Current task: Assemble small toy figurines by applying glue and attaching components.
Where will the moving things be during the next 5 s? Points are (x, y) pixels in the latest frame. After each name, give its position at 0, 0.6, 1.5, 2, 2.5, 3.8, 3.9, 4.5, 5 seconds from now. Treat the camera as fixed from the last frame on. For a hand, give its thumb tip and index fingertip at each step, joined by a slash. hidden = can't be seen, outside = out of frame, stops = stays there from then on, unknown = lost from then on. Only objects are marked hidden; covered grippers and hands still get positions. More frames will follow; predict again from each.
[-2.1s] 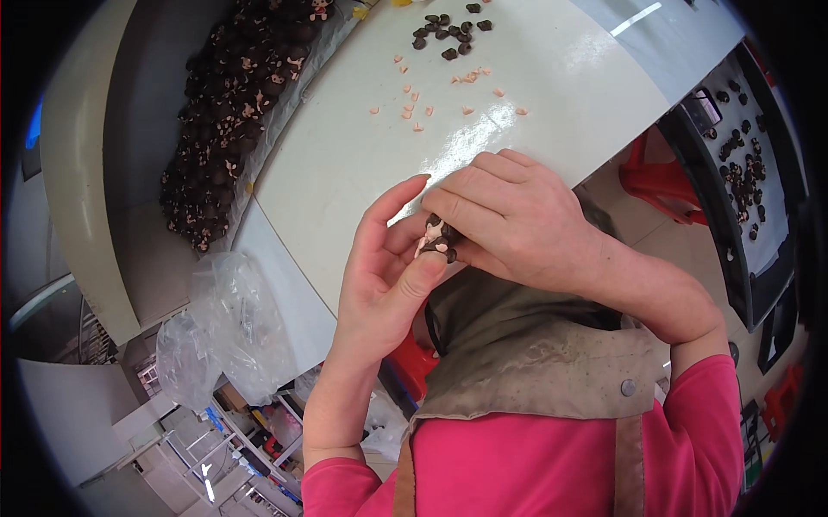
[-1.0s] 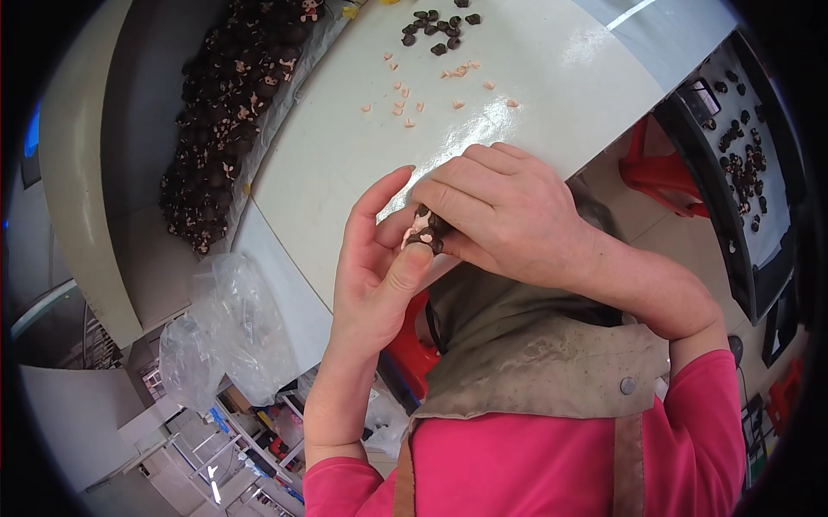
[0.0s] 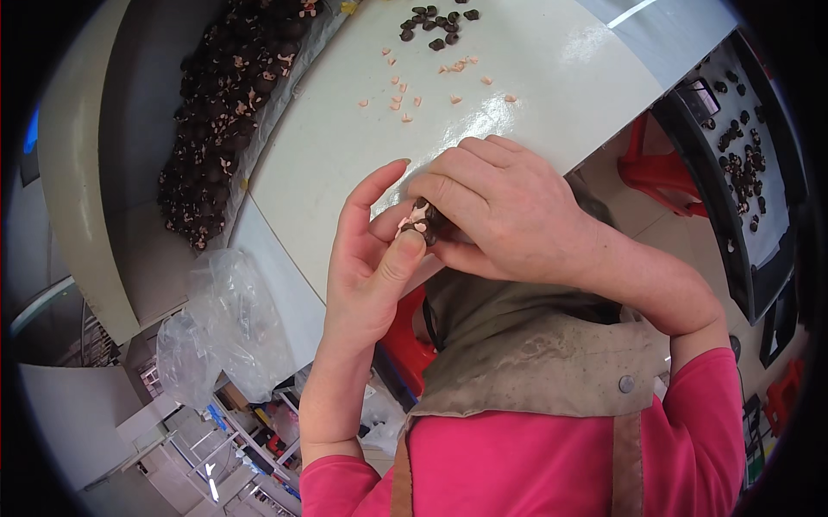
small brown monkey figurine with red bib: (420, 221) (421, 222) (419, 221) (418, 221) (418, 221) (509, 300) (509, 301) (514, 301) (521, 307)
left hand: (419, 228)/(395, 164) (417, 229)/(398, 165) (415, 230)/(397, 165) (415, 229)/(397, 164) (417, 227)/(397, 165) (510, 330)/(488, 249) (511, 330)/(488, 252) (519, 326)/(501, 257) (526, 335)/(513, 270)
right hand: (453, 226)/(427, 193) (458, 229)/(425, 195) (459, 225)/(424, 192) (459, 222)/(424, 193) (461, 220)/(424, 193) (539, 300)/(511, 267) (538, 302)/(511, 269) (541, 301)/(516, 273) (547, 306)/(525, 285)

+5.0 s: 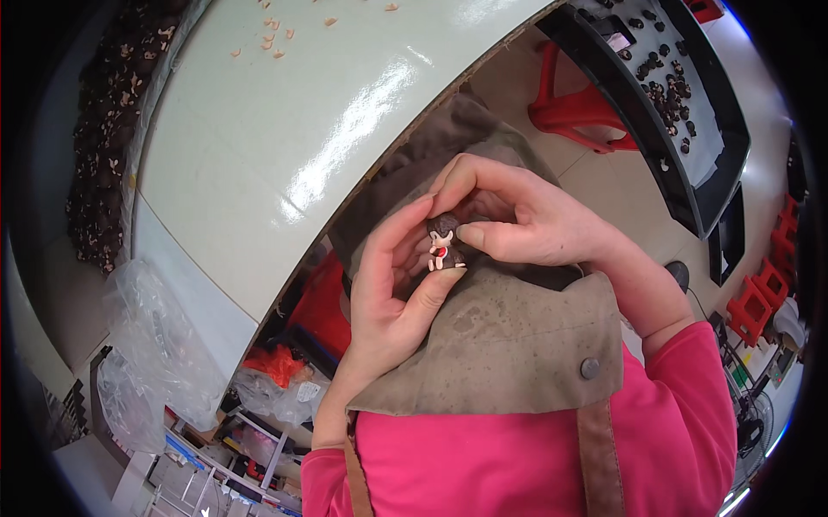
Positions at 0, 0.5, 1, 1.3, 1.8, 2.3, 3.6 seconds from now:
small brown monkey figurine with red bib: (444, 242) (441, 235) (438, 227) (437, 227) (433, 225) (432, 230) (435, 238)
left hand: (457, 273)/(423, 197) (452, 260)/(417, 191) (451, 256)/(413, 184) (451, 255)/(412, 183) (454, 256)/(410, 190) (457, 262)/(417, 200) (458, 266)/(425, 204)
right hand: (475, 235)/(442, 215) (466, 233)/(440, 212) (461, 223)/(429, 198) (462, 222)/(427, 196) (462, 219)/(437, 191) (454, 225)/(440, 197) (453, 231)/(439, 204)

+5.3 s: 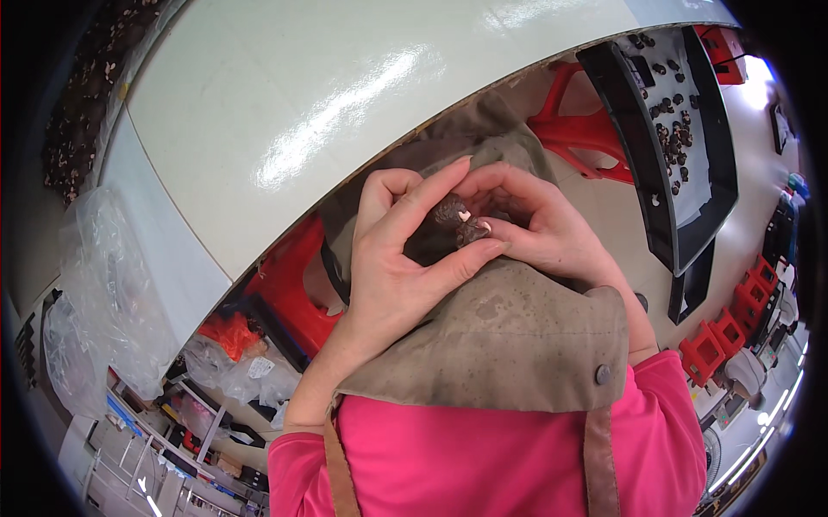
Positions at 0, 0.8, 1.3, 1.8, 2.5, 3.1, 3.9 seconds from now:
left hand: (485, 250)/(461, 168) (469, 236)/(442, 146) (451, 197)/(438, 140) (505, 264)/(436, 142) (505, 272)/(450, 168) (446, 197)/(448, 162) (441, 195)/(447, 162)
right hand: (478, 230)/(459, 193) (459, 257)/(461, 170) (450, 272)/(450, 185) (450, 261)/(450, 194) (446, 268)/(449, 201) (449, 255)/(459, 186) (442, 254)/(455, 197)

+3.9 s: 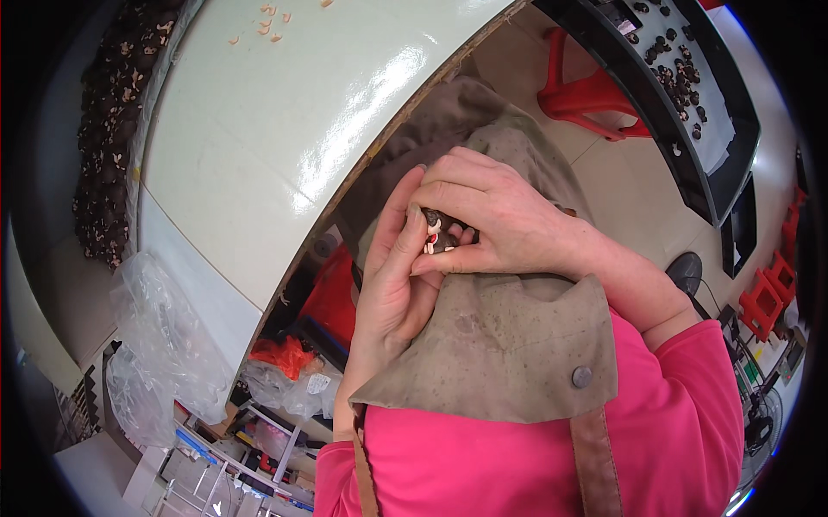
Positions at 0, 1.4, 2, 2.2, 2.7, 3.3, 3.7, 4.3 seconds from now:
left hand: (410, 210)/(420, 172) (402, 205)/(425, 174) (397, 207)/(426, 173) (389, 200)/(431, 169) (406, 210)/(428, 167) (415, 215)/(411, 162) (417, 227)/(407, 166) (426, 233)/(405, 169)
right hand: (423, 263)/(422, 209) (450, 217)/(425, 203) (447, 211)/(426, 205) (447, 215)/(434, 208) (449, 213)/(438, 206) (453, 243)/(425, 185) (452, 261)/(423, 196) (452, 265)/(423, 202)

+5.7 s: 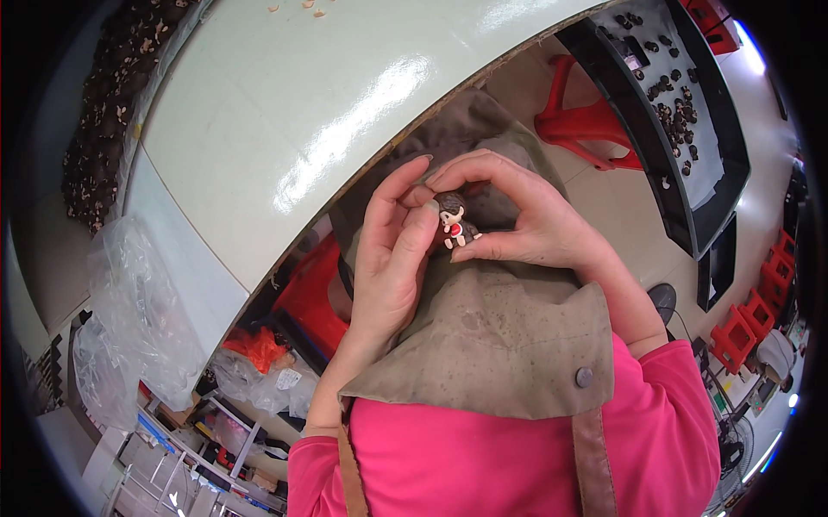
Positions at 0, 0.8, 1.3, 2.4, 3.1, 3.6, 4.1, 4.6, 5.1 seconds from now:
small brown monkey figurine with red bib: hidden hidden hidden hidden hidden hidden hidden (226, 51) (438, 210)
black smartphone: (633, 53) (633, 53) (633, 53) (626, 42) (625, 11) hidden hidden hidden hidden
left hand: (427, 207)/(421, 160) (479, 231)/(472, 177) (536, 478)/(670, 445) (270, 151)/(258, 123) (288, 149)/(275, 117) (238, 146)/(226, 102) (136, 10)/(131, 5) (201, 84)/(222, 12) (419, 210)/(428, 158)
right hand: (462, 258)/(445, 185) (693, 85)/(682, 75) (610, 92)/(596, 86) (615, 52)/(614, 60) (616, 16)/(616, 19) (658, 39)/(648, 37) outside (454, 39)/(456, 30) (454, 252)/(466, 203)

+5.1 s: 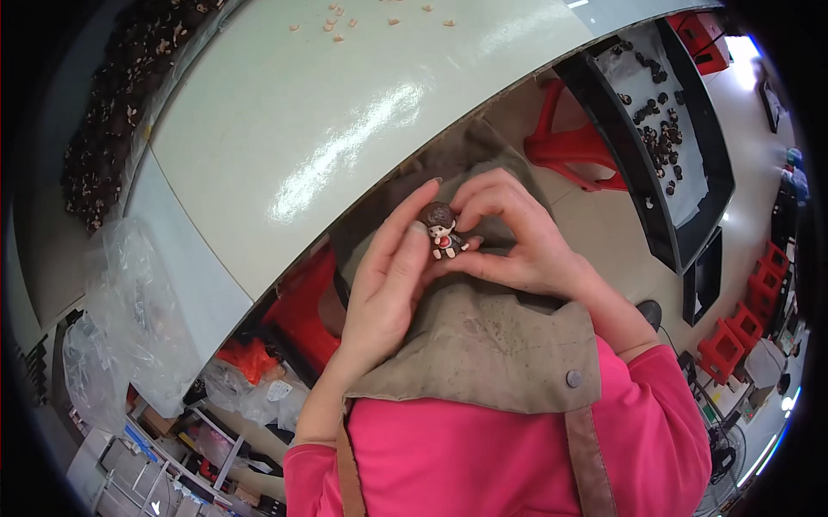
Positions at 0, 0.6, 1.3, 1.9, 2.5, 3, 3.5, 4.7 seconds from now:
left hand: (426, 231)/(433, 183) (411, 216)/(430, 184) (421, 219)/(426, 181) (418, 219)/(425, 177) (415, 211)/(434, 176) (410, 209)/(429, 176) (411, 212)/(427, 178) (399, 210)/(426, 179)
right hand: (454, 269)/(467, 225) (456, 249)/(466, 219) unknown

